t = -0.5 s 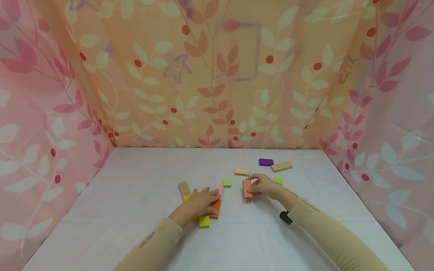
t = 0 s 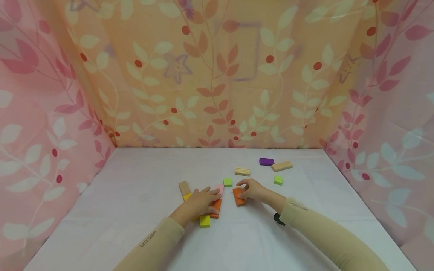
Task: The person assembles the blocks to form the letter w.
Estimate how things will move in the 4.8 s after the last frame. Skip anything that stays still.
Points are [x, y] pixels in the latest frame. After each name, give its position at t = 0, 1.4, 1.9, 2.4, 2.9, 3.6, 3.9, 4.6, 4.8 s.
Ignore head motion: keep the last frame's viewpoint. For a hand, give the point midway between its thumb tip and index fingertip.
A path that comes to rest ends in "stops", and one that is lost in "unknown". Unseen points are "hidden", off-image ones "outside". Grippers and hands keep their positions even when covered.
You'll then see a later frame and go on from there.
right hand: [237, 192] [235, 192] [236, 192] [236, 191] [243, 180] [247, 171] [246, 172] [248, 176] [250, 178]

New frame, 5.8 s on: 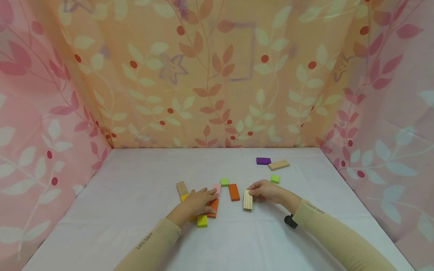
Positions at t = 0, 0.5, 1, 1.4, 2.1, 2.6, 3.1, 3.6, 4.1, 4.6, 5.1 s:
striped wooden block: [248, 199] [242, 213] [239, 210] stops
green square block: [275, 178] [275, 178] [275, 178] [275, 178] [275, 178] [275, 178] [275, 180] [261, 203] [254, 216] [251, 220] [250, 220]
right hand: [247, 194] [241, 205] [238, 214] [236, 211] [242, 204] [278, 178] [274, 182] [260, 203] [250, 218] [248, 222] [247, 222]

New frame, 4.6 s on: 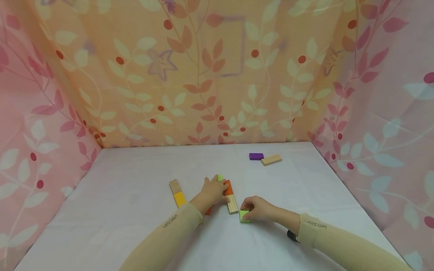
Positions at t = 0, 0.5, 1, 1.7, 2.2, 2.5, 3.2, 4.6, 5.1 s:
plain wooden block: [272, 160] [272, 160] [272, 160] [272, 160] [270, 160] [271, 161] [270, 168] [254, 200] [254, 201]
right hand: [241, 218] [240, 218] [253, 197] [278, 159] [275, 159] [277, 159] [273, 165] [254, 198] [254, 196]

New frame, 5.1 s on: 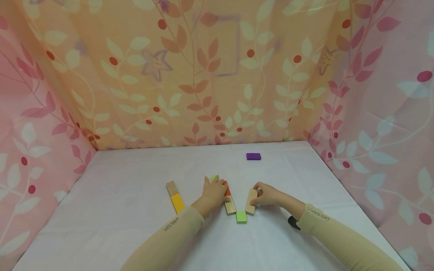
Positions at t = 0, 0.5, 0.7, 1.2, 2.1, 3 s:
purple block: [254, 157] [254, 157] [254, 157] [253, 157] [261, 161] [257, 179]
right hand: [252, 196] [261, 163] [261, 159] [257, 158] [265, 158] [255, 177]

